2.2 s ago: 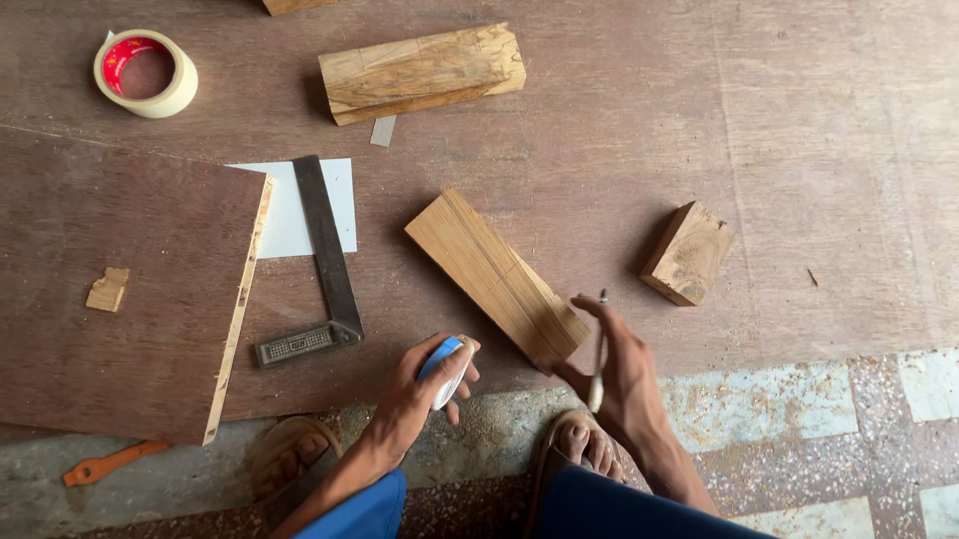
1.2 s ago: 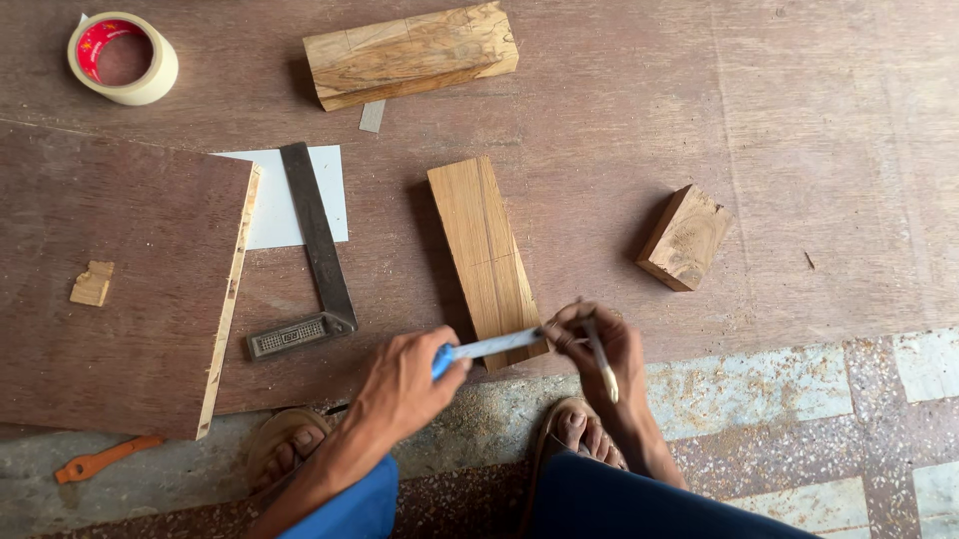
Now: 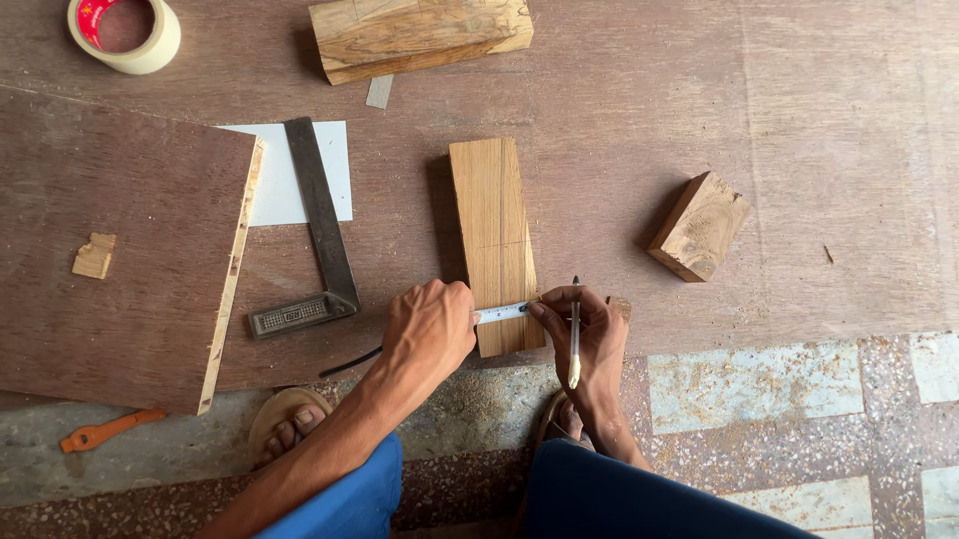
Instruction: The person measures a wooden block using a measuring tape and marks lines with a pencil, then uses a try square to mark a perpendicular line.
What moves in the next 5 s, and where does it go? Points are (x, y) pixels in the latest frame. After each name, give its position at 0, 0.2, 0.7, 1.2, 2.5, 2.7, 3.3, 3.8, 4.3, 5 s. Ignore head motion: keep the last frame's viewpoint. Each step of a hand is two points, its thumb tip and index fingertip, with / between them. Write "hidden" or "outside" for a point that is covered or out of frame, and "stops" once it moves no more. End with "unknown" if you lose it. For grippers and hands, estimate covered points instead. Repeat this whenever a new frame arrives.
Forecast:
blue measuring tape: (479, 316) (480, 312) (481, 330) stops
pencil with cream end: (575, 332) (572, 329) (578, 344) (577, 347) (567, 361) (568, 362) (585, 351) (583, 356) (565, 359) (564, 358)
left hand: (448, 311)/(448, 326) (448, 306)/(447, 324) (449, 323)/(448, 339) (445, 330)/(448, 345) (450, 327)/(450, 341) stops
right hand: (536, 305)/(544, 301) (535, 303)/(545, 301) (541, 320)/(546, 317) (542, 323)/(548, 319) (509, 350)/(510, 336) (510, 351)/(510, 339) (529, 342)/(529, 331) (527, 346)/(527, 339) (511, 349)/(514, 339) (511, 351)/(513, 339)

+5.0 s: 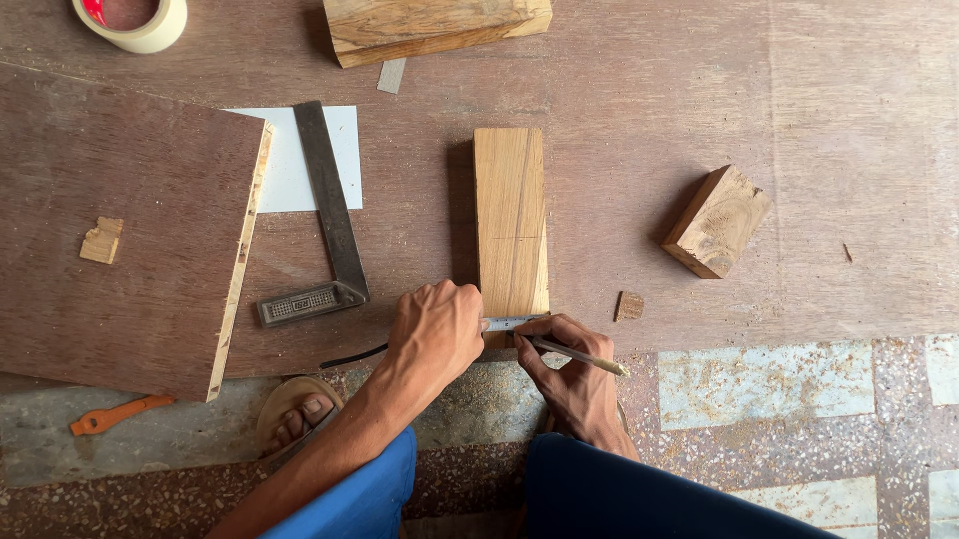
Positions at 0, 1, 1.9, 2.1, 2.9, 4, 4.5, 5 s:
long wooden block with pencil lines: (511, 237) (511, 237) (511, 237) (509, 232) (489, 258) (487, 247) stops
blue measuring tape: (491, 325) (491, 323) (471, 146) (477, 151) (434, 308) (409, 213) (407, 209) (406, 216)
pencil with cream end: (572, 353) (571, 352) (542, 355) (537, 349) (627, 354) (632, 291) (674, 288) (653, 281)
left hand: (455, 316)/(455, 326) (456, 313)/(456, 324) (468, 152)/(458, 161) (468, 152)/(468, 166) (422, 307)/(428, 312) (407, 210)/(393, 208) (405, 206)/(394, 201) (407, 217)/(401, 207)
right hand: (518, 344)/(521, 333) (518, 341)/(520, 333) (472, 360)/(554, 286) (474, 356)/(559, 274) (567, 318)/(578, 278) (599, 249)/(606, 243) (630, 248)/(611, 229) (599, 254)/(584, 251)

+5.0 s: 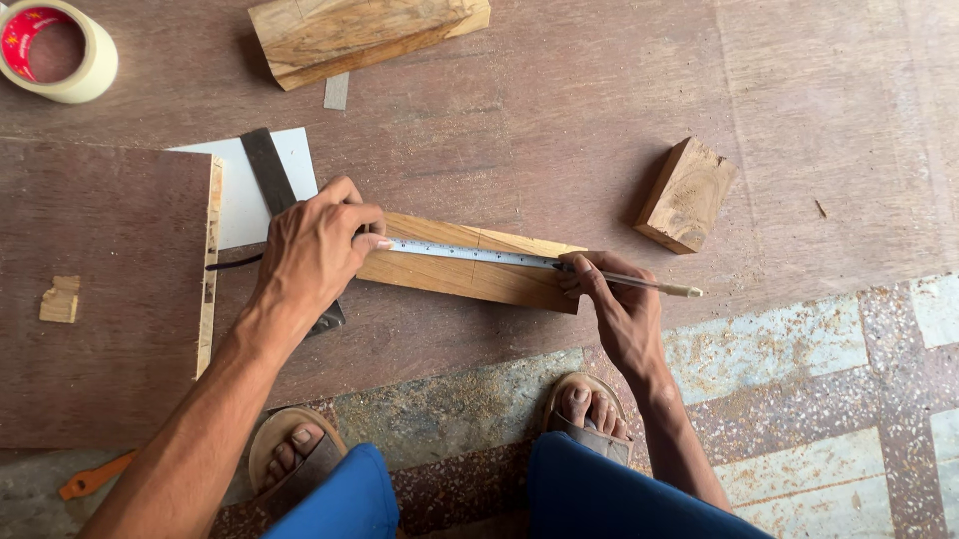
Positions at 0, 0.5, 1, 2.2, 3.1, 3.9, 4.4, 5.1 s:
blue measuring tape: (382, 243) (383, 244) (381, 226) (379, 218) (379, 218) (378, 216) (351, 239) (413, 357)
pencil with cream end: (635, 281) (620, 288) (622, 276) (606, 265) (606, 265) (607, 263) (677, 310) (581, 317)
left hand: (383, 244)/(376, 233) (380, 246)/(375, 238) (380, 222)/(378, 217) (378, 215)/(379, 211) (383, 217)/(378, 213) (381, 215)/(377, 213) (364, 237)/(367, 238) (402, 326)/(381, 289)
right hand: (580, 260)/(564, 257) (564, 278)/(562, 270) (569, 266)/(566, 257) (555, 254)/(554, 242) (555, 257)/(555, 245) (556, 255)/(553, 245) (646, 266)/(630, 239) (531, 330)/(573, 267)

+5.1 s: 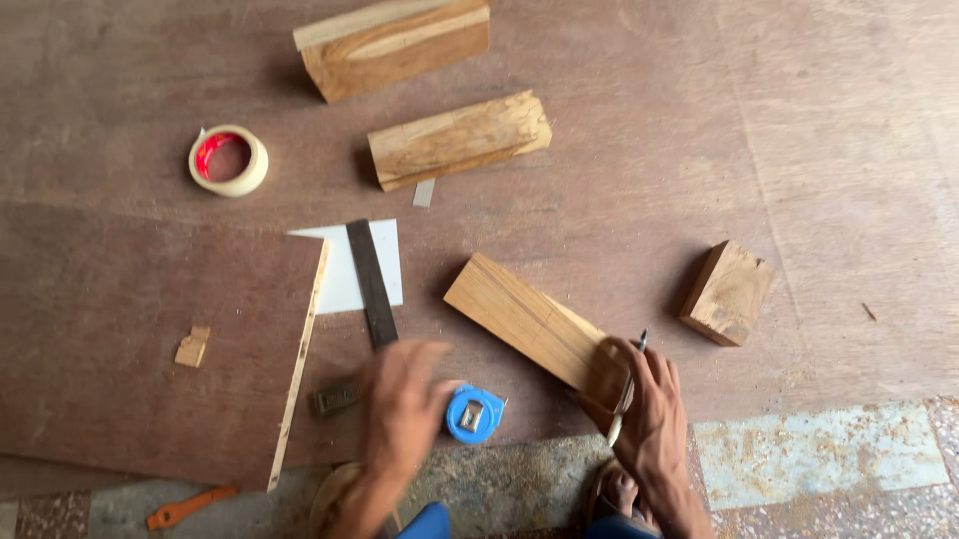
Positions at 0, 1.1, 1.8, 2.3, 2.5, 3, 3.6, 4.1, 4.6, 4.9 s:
long wooden block with pencil lines: (536, 328) (566, 323) (583, 293) (569, 297) (567, 299) (551, 309) (523, 322) (519, 334) stops
pencil with cream end: (626, 389) (608, 402) (578, 316) (585, 341) (562, 324) (596, 369) (576, 361) (659, 407) (609, 420) (611, 422)
metal try square: (376, 314) (451, 309) (488, 300) (460, 302) (427, 309) (422, 304) (431, 313) (512, 306) (564, 318) (566, 319)
left hand: (460, 385)/(445, 350) (451, 383)/(439, 356) (481, 383)/(478, 351) (474, 391)/(464, 357) (446, 391)/(431, 355) (445, 388)/(430, 354) (451, 394)/(435, 359) (498, 395)/(500, 362) (539, 403)/(543, 364) (535, 402)/(546, 364)
right hand: (578, 400)/(617, 341) (563, 412)/(576, 345) (540, 347)/(555, 268) (559, 356)/(561, 292) (555, 353)/(533, 274) (590, 371)/(572, 332) (566, 403)/(572, 303) (632, 356)/(622, 341) (577, 381)/(579, 370) (578, 376)/(579, 371)

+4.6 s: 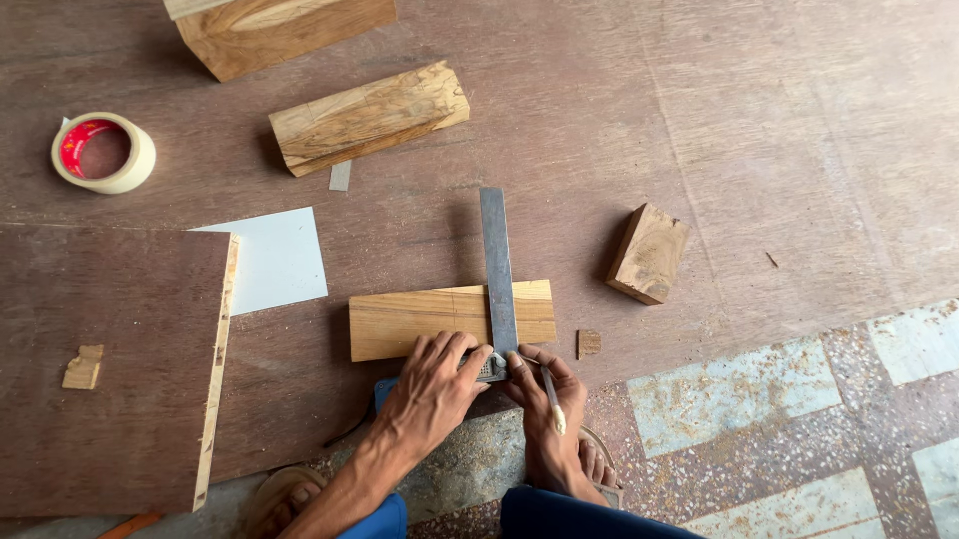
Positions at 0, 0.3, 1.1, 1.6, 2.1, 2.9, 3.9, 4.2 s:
pencil with cream end: (551, 395) (554, 397) (556, 395) (577, 416) (564, 318) (558, 314) (562, 314) (567, 354)
left hand: (483, 387)/(484, 347) (479, 386)/(486, 347) (478, 399)/(494, 301) (476, 396)/(492, 303) stops
right hand: (518, 360)/(521, 349) (519, 356)/(520, 351) (518, 352)/(517, 350) (564, 361)/(558, 343) (532, 296)/(532, 290) (527, 292)/(524, 284) (528, 294)/(522, 286) (536, 334)/(530, 328)

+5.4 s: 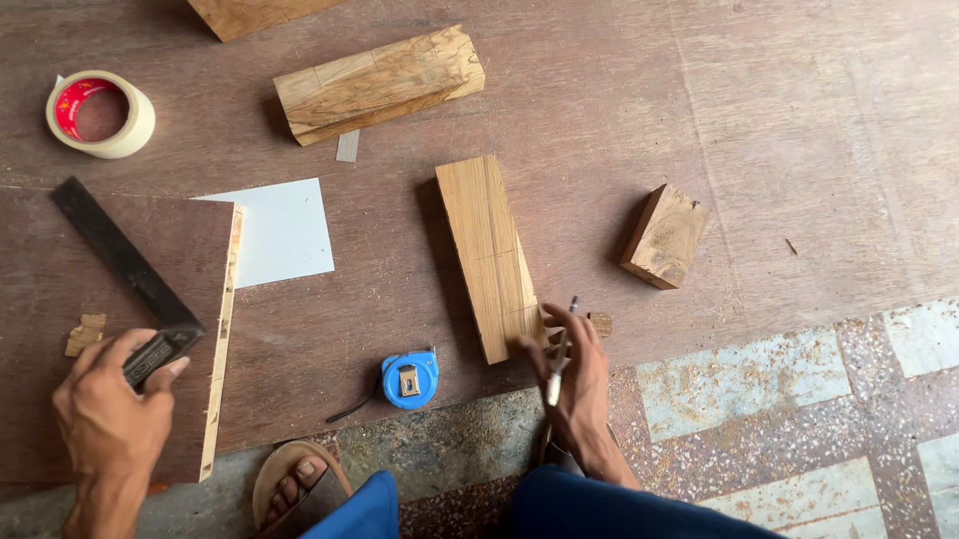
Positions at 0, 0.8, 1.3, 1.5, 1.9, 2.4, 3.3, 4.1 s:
blue measuring tape: (409, 379) (447, 419) (479, 345) (447, 311) (466, 323) (478, 311) stops
pencil with cream end: (562, 352) (529, 415) (564, 330) (601, 296) (576, 310) (567, 313) (569, 318) (559, 321)
left hand: (164, 371)/(151, 348) (468, 423)/(454, 351) (526, 365)/(488, 282) (469, 314)/(456, 297) (437, 325)/(448, 314) (446, 311)/(450, 328) stops
right hand: (522, 338)/(547, 307) (472, 401)/(464, 376) (514, 348)/(513, 335) (542, 297)/(545, 287) (530, 298)/(541, 294) (529, 293)/(538, 289) (518, 315)/(517, 312) (509, 320)/(508, 308)

